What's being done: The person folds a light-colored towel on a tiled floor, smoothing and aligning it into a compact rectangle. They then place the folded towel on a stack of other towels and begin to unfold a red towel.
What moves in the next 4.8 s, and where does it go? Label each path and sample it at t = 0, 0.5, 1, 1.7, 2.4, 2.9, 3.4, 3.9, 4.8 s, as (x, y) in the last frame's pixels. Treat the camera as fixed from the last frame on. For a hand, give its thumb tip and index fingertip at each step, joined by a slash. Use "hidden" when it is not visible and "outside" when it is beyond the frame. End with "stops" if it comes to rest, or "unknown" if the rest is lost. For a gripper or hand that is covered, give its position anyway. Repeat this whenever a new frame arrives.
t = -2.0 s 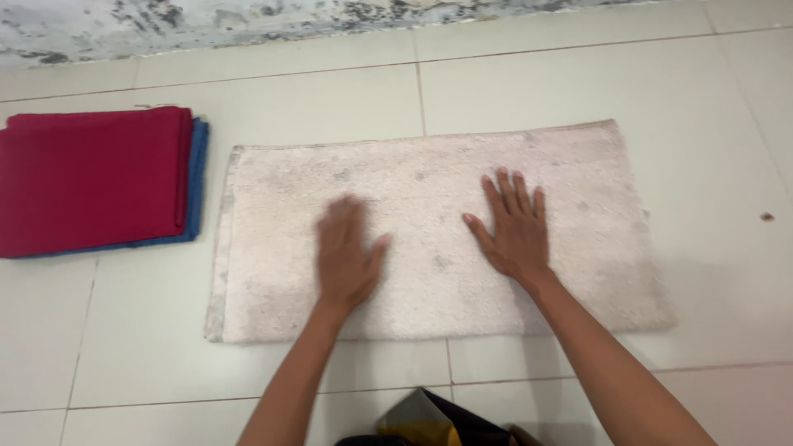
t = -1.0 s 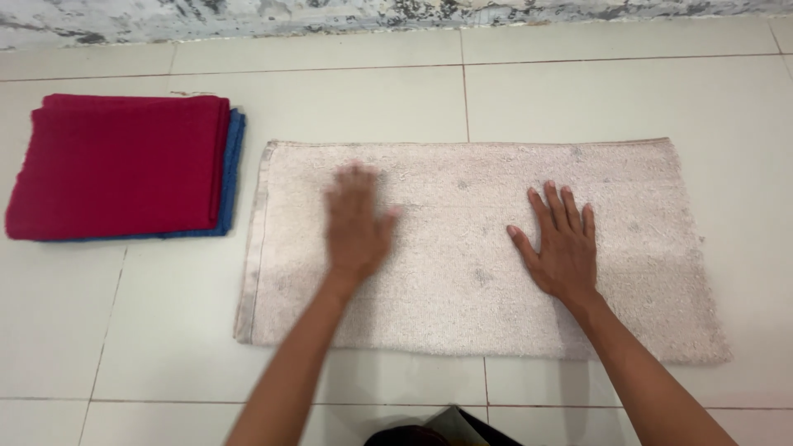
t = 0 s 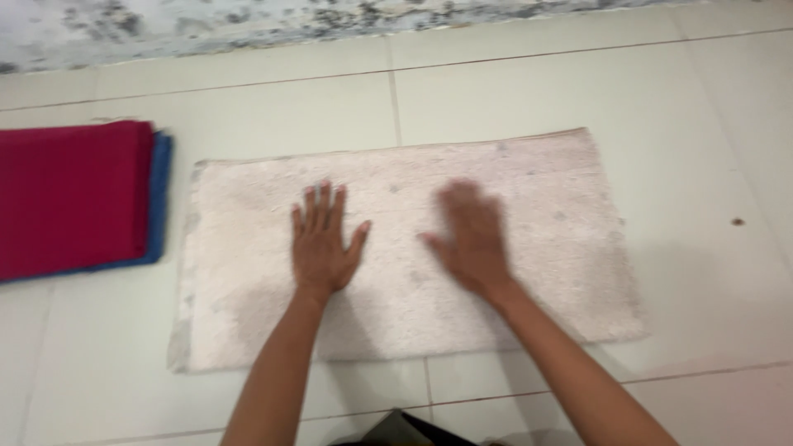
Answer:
left hand: (365, 223)/(337, 185) (364, 224)/(338, 184) (365, 222)/(340, 183) (365, 220)/(339, 182) (366, 219)/(341, 181) (426, 268)/(404, 229) (301, 291)/(276, 255) (277, 317)/(241, 283) (274, 319)/(239, 286)
right hand: (422, 237)/(441, 189) (498, 182)/(510, 143) (534, 174)/(565, 135) (489, 215)/(507, 175) (423, 250)/(440, 200) (411, 273)/(415, 225) (413, 274)/(416, 230) (415, 274)/(417, 231) (516, 262)/(539, 223)

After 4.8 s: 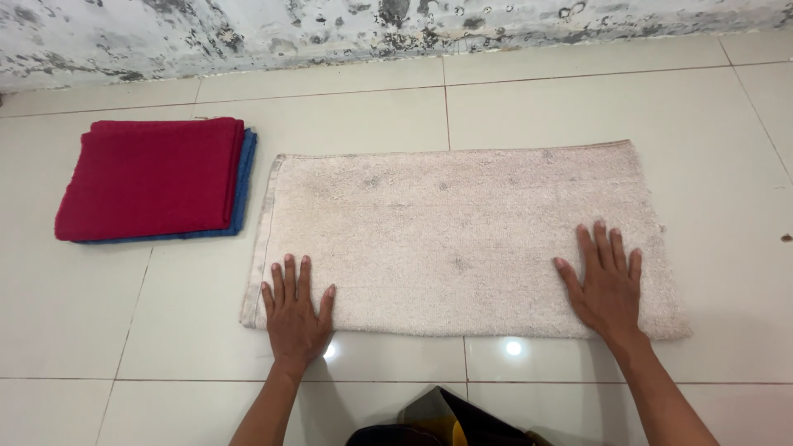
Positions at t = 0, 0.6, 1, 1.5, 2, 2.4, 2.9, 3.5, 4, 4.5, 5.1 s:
left hand: (329, 292)/(302, 259) (330, 289)/(305, 257) (399, 280)/(374, 239) (447, 287)/(424, 244) (499, 282)/(482, 236) (434, 254)/(416, 217) (316, 276)/(292, 248) (410, 267)/(390, 232) (385, 258)/(368, 224) (444, 256)/(420, 218) (399, 231)/(376, 204)
right hand: (557, 262)/(582, 227) (584, 264)/(615, 234) (585, 265)/(617, 234) (587, 266)/(616, 236) (588, 266)/(616, 236) (588, 267)/(615, 238) (588, 270)/(615, 241) (591, 268)/(617, 240) stops

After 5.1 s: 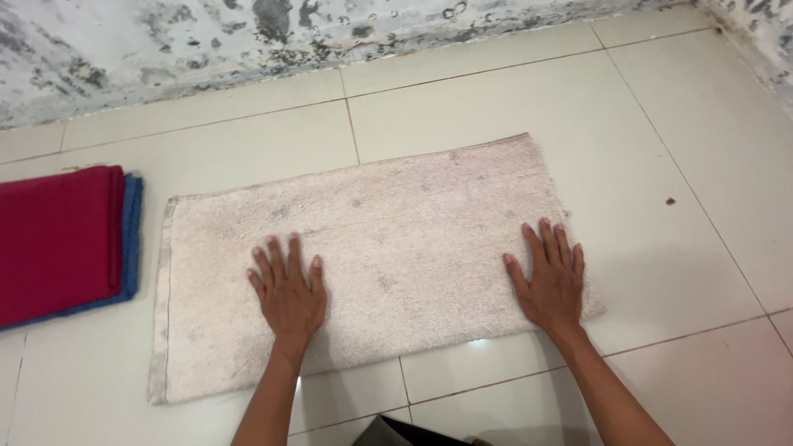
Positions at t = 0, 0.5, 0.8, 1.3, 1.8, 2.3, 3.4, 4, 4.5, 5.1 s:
light beige towel: (370, 261) (370, 261) (370, 261) (370, 261) (371, 261) (344, 267) (302, 279) (292, 283) stops
left hand: (317, 259)/(289, 234) (417, 282)/(389, 243) (417, 281)/(390, 243) (416, 281)/(389, 243) (417, 281)/(392, 242) (541, 222)/(506, 234) (374, 177)/(365, 167) (339, 179)/(334, 180) (324, 183)/(320, 185) (321, 184)/(317, 187)
right hand: (507, 259)/(528, 226) (509, 259)/(531, 226) (532, 257)/(553, 228) (569, 291)/(607, 275) (574, 280)/(589, 284) (523, 300)/(528, 274) (401, 368)/(387, 342) (362, 382)/(350, 357) (345, 383)/(335, 359) (337, 380)/(326, 358)

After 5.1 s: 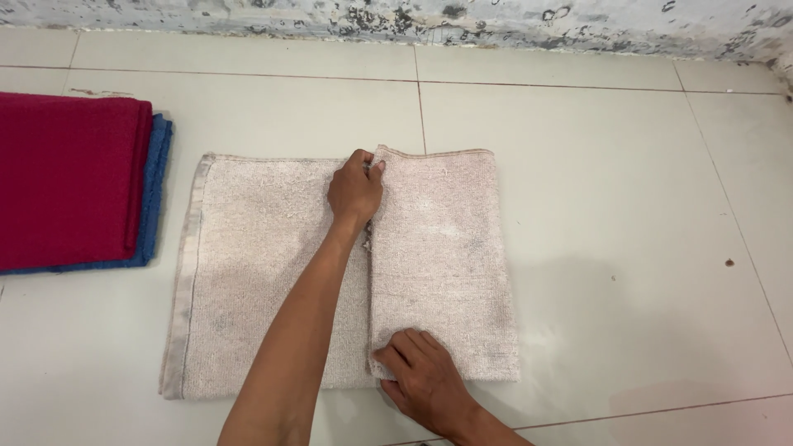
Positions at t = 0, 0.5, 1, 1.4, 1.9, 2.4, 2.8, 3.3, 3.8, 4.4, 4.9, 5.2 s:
left hand: (381, 166)/(372, 167) (379, 165)/(373, 167) (379, 167)/(371, 165) (373, 166)/(366, 161) (378, 170)/(365, 148) (415, 198)/(389, 161) (398, 196)/(365, 168) (391, 194)/(374, 215) (369, 168)/(361, 164) (372, 166)/(366, 165) (379, 168)/(358, 143) (411, 230)/(393, 189)
right hand: (385, 381)/(379, 357) (379, 384)/(374, 358) (377, 385)/(373, 361) (378, 383)/(374, 363) (367, 386)/(372, 361) (462, 196)/(484, 156) (447, 201)/(468, 161) (438, 205)/(461, 164) (353, 383)/(360, 305) (356, 369)/(353, 314) (345, 386)/(351, 317) (437, 269)/(455, 223)

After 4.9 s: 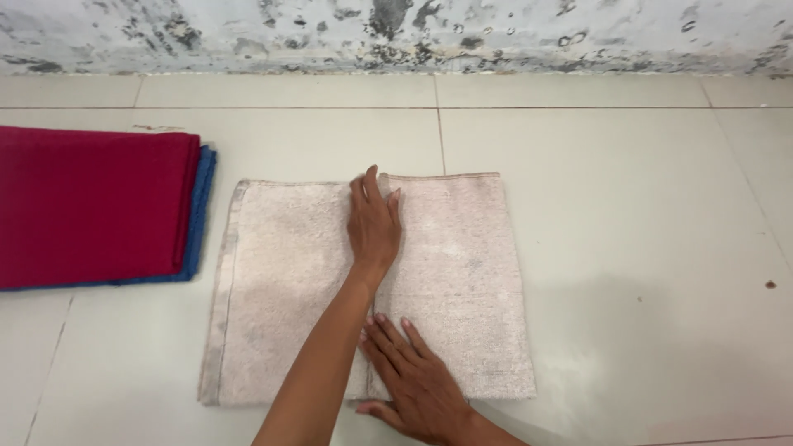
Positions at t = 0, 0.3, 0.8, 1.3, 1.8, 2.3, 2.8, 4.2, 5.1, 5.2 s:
left hand: (397, 192)/(378, 170) (426, 252)/(410, 213) (425, 288)/(401, 248) (433, 306)/(407, 269) (436, 311)/(399, 271) (434, 307)/(412, 267) (433, 306)/(412, 266) (430, 293)/(400, 256) (438, 298)/(411, 258) (437, 302)/(409, 261)
right hand: (361, 403)/(368, 336) (452, 290)/(469, 245) (454, 287)/(479, 243) (456, 286)/(479, 243) (451, 354)/(465, 301) (448, 345)/(464, 295) (436, 267)/(455, 221) (416, 248)/(427, 207) stops

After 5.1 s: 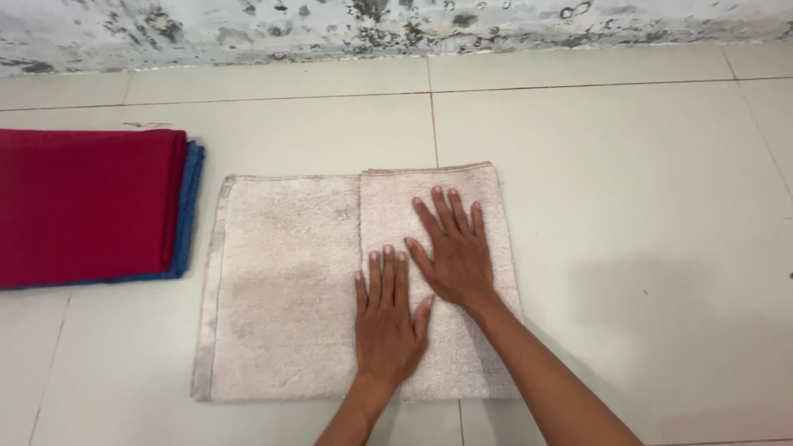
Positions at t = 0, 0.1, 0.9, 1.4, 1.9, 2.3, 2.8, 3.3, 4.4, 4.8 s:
light beige towel: (359, 282) (359, 282) (359, 282) (359, 282) (366, 283) (382, 280) stops
left hand: (428, 294)/(399, 253) (427, 298)/(398, 257) (343, 326)/(303, 295) (229, 368)/(172, 373) (237, 369)/(206, 376) (268, 374)/(248, 408) (264, 368)/(251, 400) (394, 349)/(367, 308) (424, 240)/(404, 199) (422, 243)/(402, 202)
right hand: (408, 242)/(417, 201) (408, 243)/(417, 202) (410, 243)/(417, 201) (363, 303)/(381, 248) (367, 297)/(381, 243) (416, 276)/(426, 229) (440, 283)/(455, 242) (439, 333)/(458, 286) (461, 300)/(482, 254) (434, 216)/(433, 174)

